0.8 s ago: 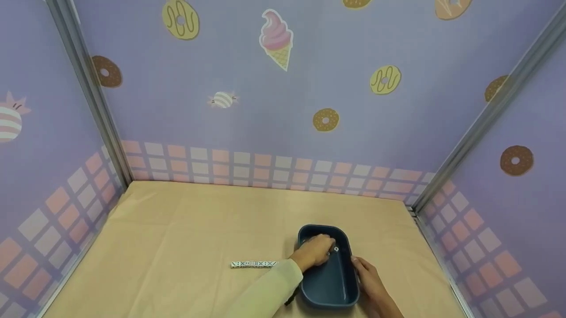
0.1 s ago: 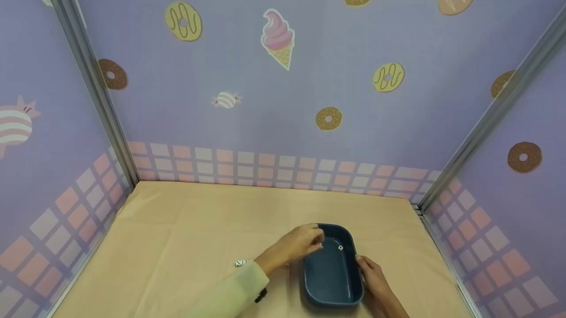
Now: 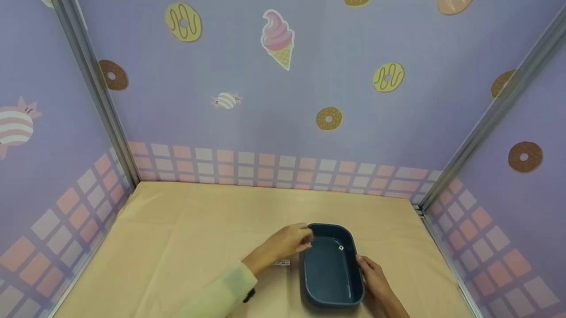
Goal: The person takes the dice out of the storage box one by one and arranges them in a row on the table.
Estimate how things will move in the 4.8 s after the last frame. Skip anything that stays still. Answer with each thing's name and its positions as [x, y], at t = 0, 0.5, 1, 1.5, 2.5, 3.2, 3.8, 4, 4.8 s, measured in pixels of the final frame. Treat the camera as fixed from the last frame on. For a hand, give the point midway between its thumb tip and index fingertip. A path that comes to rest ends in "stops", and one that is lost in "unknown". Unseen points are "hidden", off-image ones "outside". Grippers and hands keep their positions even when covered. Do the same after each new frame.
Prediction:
small white die: [312, 246] [273, 253] [234, 259] [234, 263] stops
left hand: [308, 240] [248, 242] [232, 256] [234, 260] [235, 261] [299, 241] [334, 239] [338, 241] [340, 247]

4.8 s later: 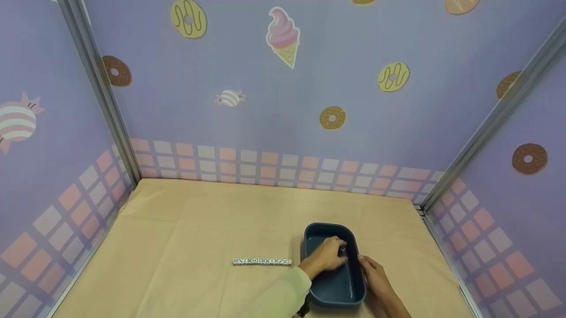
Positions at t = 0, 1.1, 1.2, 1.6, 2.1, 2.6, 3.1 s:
small white die: [342, 250] hidden hidden hidden [228, 258] [231, 260] [232, 261]
left hand: [342, 247] [316, 239] [305, 237] [255, 237] [228, 253] [232, 256] [232, 258]

